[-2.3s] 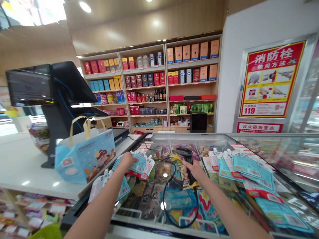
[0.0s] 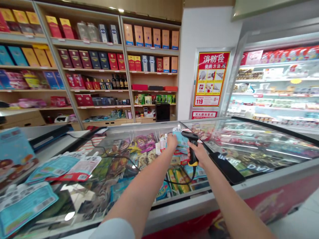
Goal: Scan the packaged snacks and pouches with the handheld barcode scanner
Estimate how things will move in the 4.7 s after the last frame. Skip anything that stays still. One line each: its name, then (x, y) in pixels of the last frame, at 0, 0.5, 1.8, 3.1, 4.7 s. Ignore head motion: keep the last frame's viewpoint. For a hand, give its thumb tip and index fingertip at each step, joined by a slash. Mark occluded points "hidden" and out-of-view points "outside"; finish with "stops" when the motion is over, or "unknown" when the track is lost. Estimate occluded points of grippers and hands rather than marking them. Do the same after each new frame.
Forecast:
black and yellow barcode scanner: (191, 143) (190, 146) (134, 155) (130, 161) (177, 148)
blue spouted pouch: (180, 137) (180, 142) (188, 145) stops
red and white spouted pouch: (84, 168) (84, 168) hidden (101, 151) hidden
right hand: (185, 142)/(189, 145) (182, 144)/(186, 146) (126, 157)/(133, 158) (122, 165)/(130, 167) (171, 148)/(175, 150)

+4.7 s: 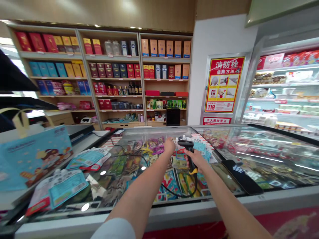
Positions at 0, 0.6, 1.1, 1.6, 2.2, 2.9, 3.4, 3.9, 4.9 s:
black and yellow barcode scanner: (188, 151) (144, 154) (142, 156) (141, 158) (138, 160) (139, 160) (168, 151) (201, 151) (149, 152)
blue spouted pouch: (91, 157) (91, 157) (92, 161) (104, 156) (118, 149) (119, 150) (152, 141) (191, 143) (180, 178)
right hand: (182, 150)/(186, 153) (138, 155)/(143, 157) (136, 159)/(141, 161) (134, 160)/(140, 162) (132, 164)/(139, 166) (133, 164)/(138, 165) (162, 152)/(167, 155) (194, 151)/(199, 154) (143, 153)/(147, 156)

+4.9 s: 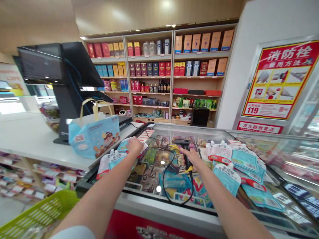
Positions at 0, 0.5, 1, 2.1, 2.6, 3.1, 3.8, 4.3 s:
black and yellow barcode scanner: (184, 149) (182, 153) (182, 151) (180, 154) (195, 151) (249, 161) (235, 159) (182, 149)
blue spouted pouch: (125, 145) (141, 141) (159, 136) (163, 139) (183, 139) (235, 144) (226, 181) (226, 181)
right hand: (178, 148)/(183, 152) (177, 152)/(181, 156) (176, 151)/(180, 154) (174, 156)/(179, 160) (188, 150)/(193, 154) (239, 157)/(245, 163) (226, 155)/(232, 161) (176, 149)/(180, 152)

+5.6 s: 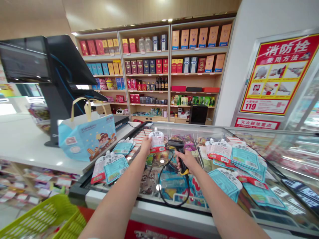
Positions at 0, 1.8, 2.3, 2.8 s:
black and yellow barcode scanner: (179, 151) (210, 152) (255, 159) (228, 154)
red and white spouted pouch: hidden (194, 143) (246, 151) (218, 170)
right hand: (173, 152)/(177, 156) (202, 152)/(207, 155) (243, 154)/(249, 161) (219, 152)/(224, 157)

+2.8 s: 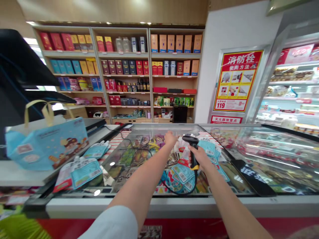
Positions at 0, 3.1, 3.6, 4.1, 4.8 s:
black and yellow barcode scanner: (192, 147) (151, 151) (185, 144) (199, 145) (158, 145)
blue spouted pouch: (96, 151) (132, 140) (162, 142) (192, 144) (191, 152)
left hand: (174, 137)/(172, 133) (130, 137)/(131, 140) unknown
right hand: (186, 146)/(190, 150) (145, 153)/(150, 156) (178, 144)/(183, 147) (191, 144)/(197, 148) (152, 146)/(157, 149)

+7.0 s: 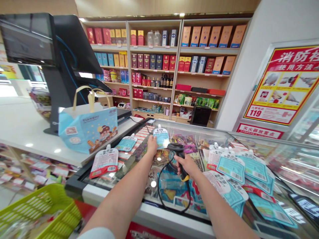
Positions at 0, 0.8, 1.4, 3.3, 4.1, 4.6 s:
black and yellow barcode scanner: (178, 155) (203, 152) (248, 162) (179, 150) (176, 154) (175, 154)
blue spouted pouch: (161, 137) (187, 139) (233, 155) (242, 161) stops
blue spouted pouch: (127, 143) (127, 143) (127, 143) (149, 139) (156, 137) (156, 137)
left hand: (156, 136)/(155, 139) (180, 136)/(179, 138) (224, 148)/(225, 144) (147, 136)/(143, 138) (152, 133)/(152, 136) (151, 134)/(151, 137)
right hand: (172, 156)/(177, 161) (195, 151)/(199, 155) (239, 158)/(242, 162) (172, 151)/(177, 154) (170, 157)/(174, 159) (169, 156)/(173, 159)

